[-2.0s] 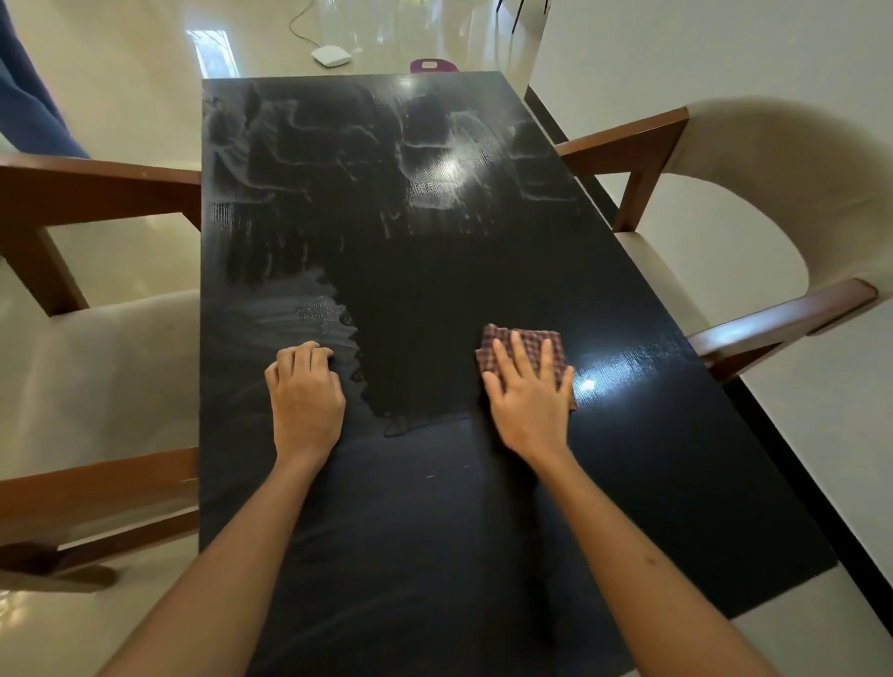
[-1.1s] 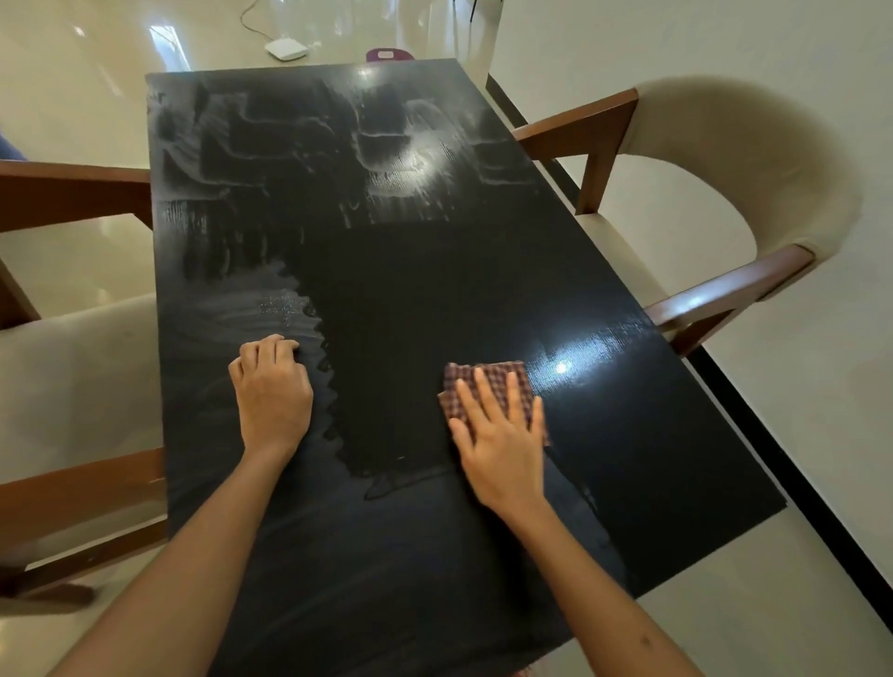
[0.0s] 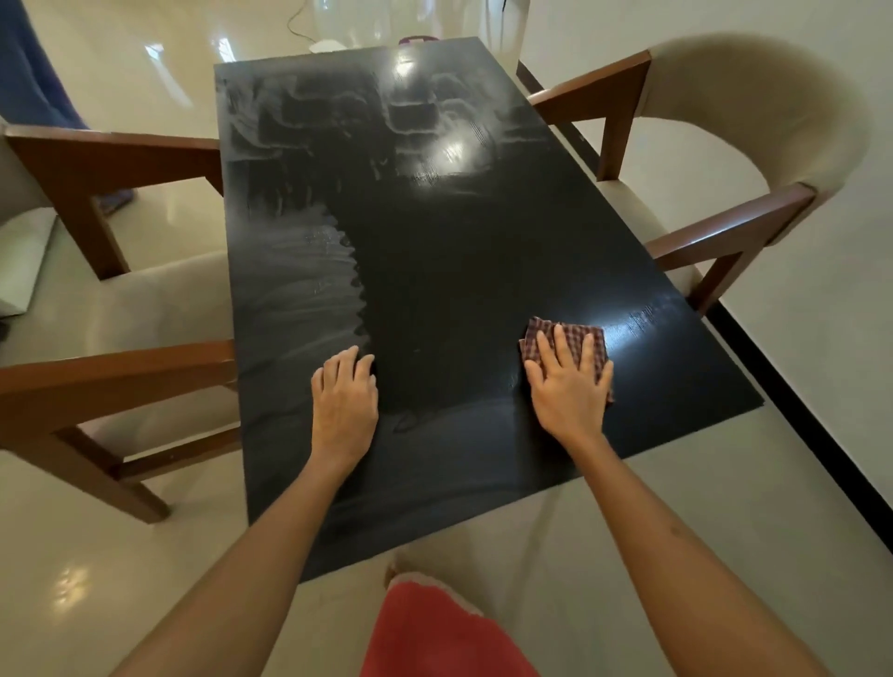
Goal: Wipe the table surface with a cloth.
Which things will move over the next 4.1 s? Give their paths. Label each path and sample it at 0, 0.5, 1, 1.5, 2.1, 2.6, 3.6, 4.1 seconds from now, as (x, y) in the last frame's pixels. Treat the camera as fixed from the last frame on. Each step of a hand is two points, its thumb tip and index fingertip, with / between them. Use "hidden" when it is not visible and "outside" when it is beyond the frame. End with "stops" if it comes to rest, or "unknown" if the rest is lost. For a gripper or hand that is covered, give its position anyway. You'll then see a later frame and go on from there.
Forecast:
checkered cloth: (565, 355) (448, 421) (614, 416) (463, 468) (366, 278) (305, 201) (270, 239) (314, 257)
left hand: (367, 382)/(362, 361) (362, 380)/(359, 361) (360, 377)/(359, 360) (350, 377)/(354, 356) (290, 326)/(301, 315) (278, 331)/(288, 320) (244, 317)/(240, 296) (235, 319)/(227, 300)
right hand: (533, 360)/(544, 331) (413, 460)/(410, 421) (580, 421)/(588, 389) (432, 506)/(432, 464) (339, 288)/(343, 269) (270, 208)/(281, 192) (236, 255)/(240, 232) (285, 271)/(292, 246)

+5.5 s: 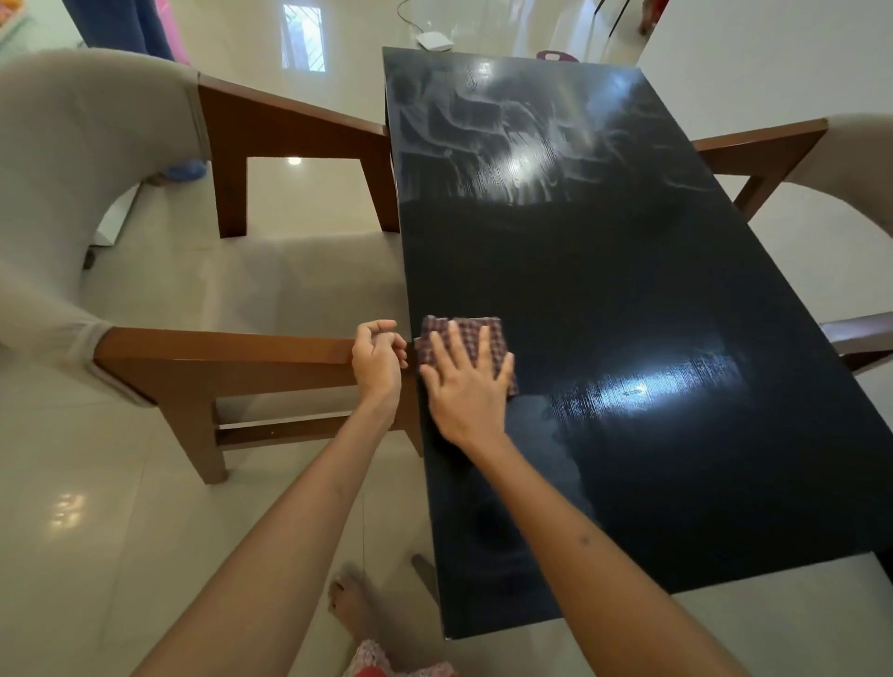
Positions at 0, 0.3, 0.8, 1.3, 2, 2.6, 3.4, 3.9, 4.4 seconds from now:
checkered cloth: (465, 349) (460, 365) (532, 396) (509, 423) (463, 502) (611, 522) (569, 581) (845, 576) outside
left hand: (384, 335)/(394, 325) (384, 332)/(399, 329) (403, 333)/(407, 328) (418, 359)/(418, 354) (434, 405)/(433, 394) (471, 429)/(470, 419) (543, 430)/(542, 416) (752, 460)/(755, 454) outside
right hand: (426, 363)/(435, 329) (427, 381)/(432, 346) (489, 401)/(504, 367) (470, 440)/(477, 396) (419, 541)/(416, 487) (566, 528)/(578, 482) (562, 630)/(540, 598) (832, 618)/(841, 577) outside

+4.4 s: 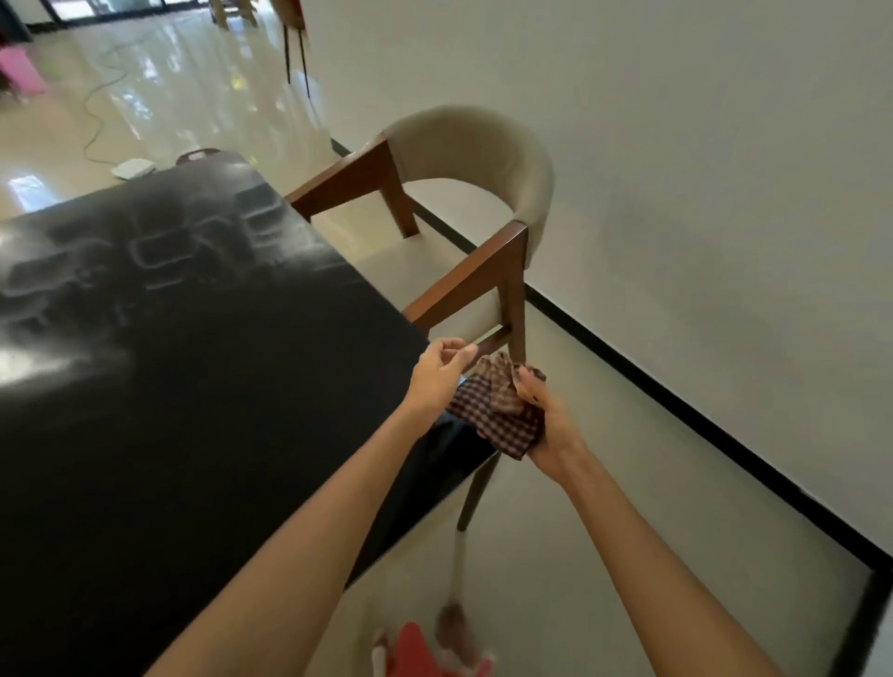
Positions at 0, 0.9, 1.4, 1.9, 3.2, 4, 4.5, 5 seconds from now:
checkered cloth: (498, 405) (487, 376) (243, 567) outside outside outside outside (99, 119)
left hand: (472, 347)/(469, 344) (481, 353)/(448, 350) (192, 582)/(151, 561) outside outside outside outside (85, 104)/(103, 96)
right hand: (512, 373)/(499, 380) (491, 346)/(475, 359) (222, 537)/(230, 545) outside outside outside outside (97, 110)/(101, 110)

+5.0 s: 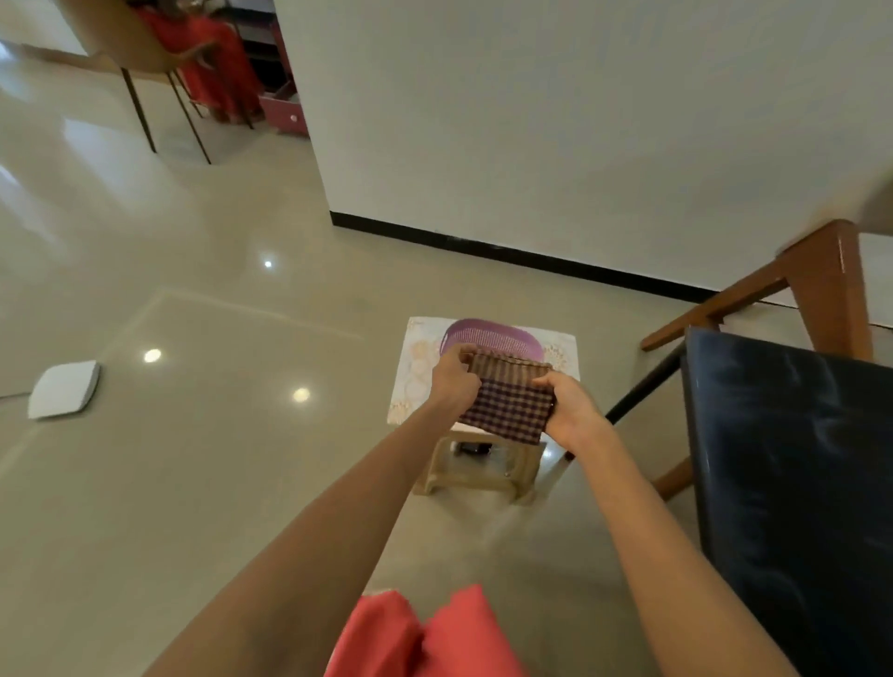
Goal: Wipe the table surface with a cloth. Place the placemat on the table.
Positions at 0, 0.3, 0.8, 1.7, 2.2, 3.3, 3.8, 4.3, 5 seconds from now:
checkered cloth: (507, 395) (499, 340) (488, 359) (483, 361) (484, 363) hidden (497, 302) (497, 302) hidden
white floral placemat: (483, 380) (483, 380) (483, 380) (486, 386) (486, 394) hidden hidden hidden (495, 352)
left hand: (462, 383)/(476, 350) (462, 333)/(474, 309) (466, 347)/(472, 331) (445, 347)/(438, 351) (442, 357)/(446, 358) unknown
right hand: (536, 385)/(525, 380) (521, 330)/(512, 326) (499, 342)/(495, 343) (553, 391)/(575, 402) (549, 419)/(580, 426) unknown

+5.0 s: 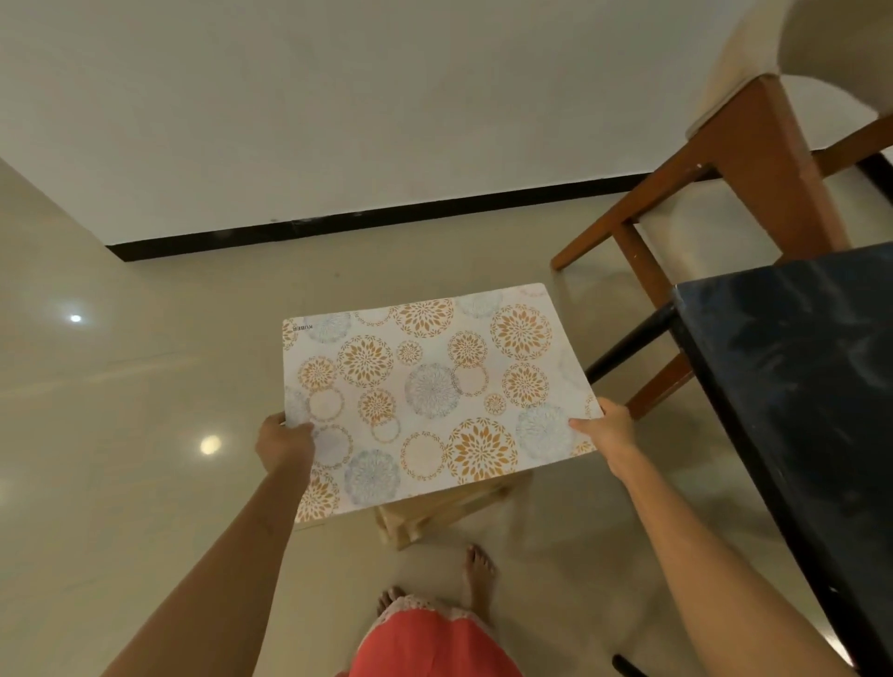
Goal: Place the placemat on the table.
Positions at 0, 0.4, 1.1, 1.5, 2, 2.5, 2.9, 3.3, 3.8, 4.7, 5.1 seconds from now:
white floral placemat: (437, 396) (438, 411) (462, 396) (510, 381) (688, 356) outside outside outside outside outside outside
left hand: (308, 426)/(289, 419) (312, 451)/(294, 450) (318, 389)/(279, 390) (416, 279)/(387, 272) (581, 229)/(589, 243) (833, 189)/(851, 196) outside outside outside (888, 264)/(882, 258) outside
right hand: (573, 427)/(578, 406) (583, 436)/(590, 418) (629, 415)/(628, 407) (736, 355)/(734, 343) outside outside outside outside outside outside outside

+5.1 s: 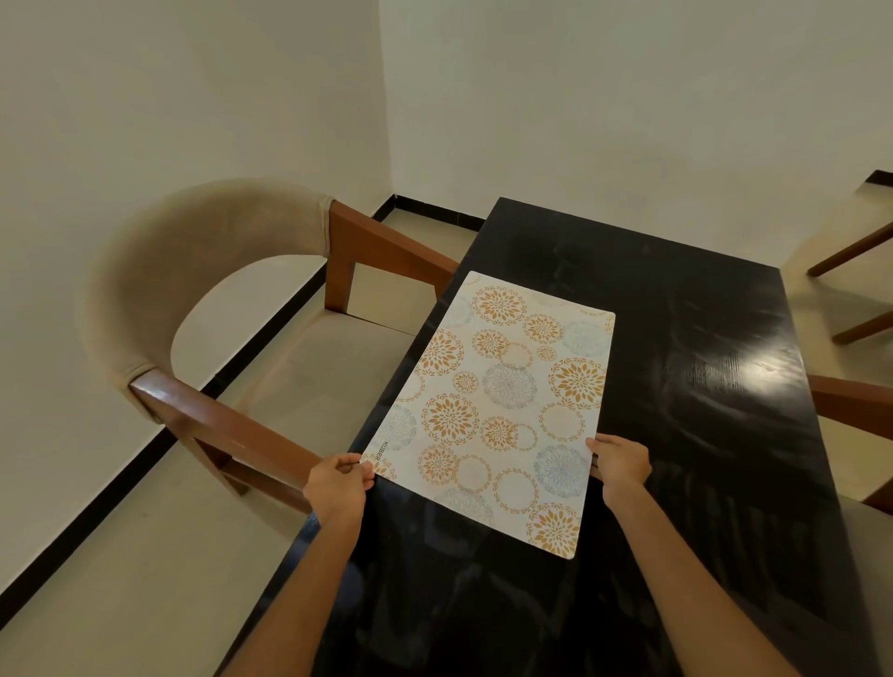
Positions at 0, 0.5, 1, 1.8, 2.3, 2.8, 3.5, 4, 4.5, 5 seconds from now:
left hand: (365, 463)/(361, 458) (365, 465)/(361, 461) (364, 470)/(363, 466) (367, 471)/(366, 471) (381, 472)/(366, 470) (374, 591)/(354, 576) outside outside outside outside
right hand: (590, 444)/(592, 439) (593, 446)/(593, 446) (592, 449)/(593, 451) (590, 448)/(597, 457) (597, 456)/(599, 467) (540, 562)/(535, 571) outside outside outside outside

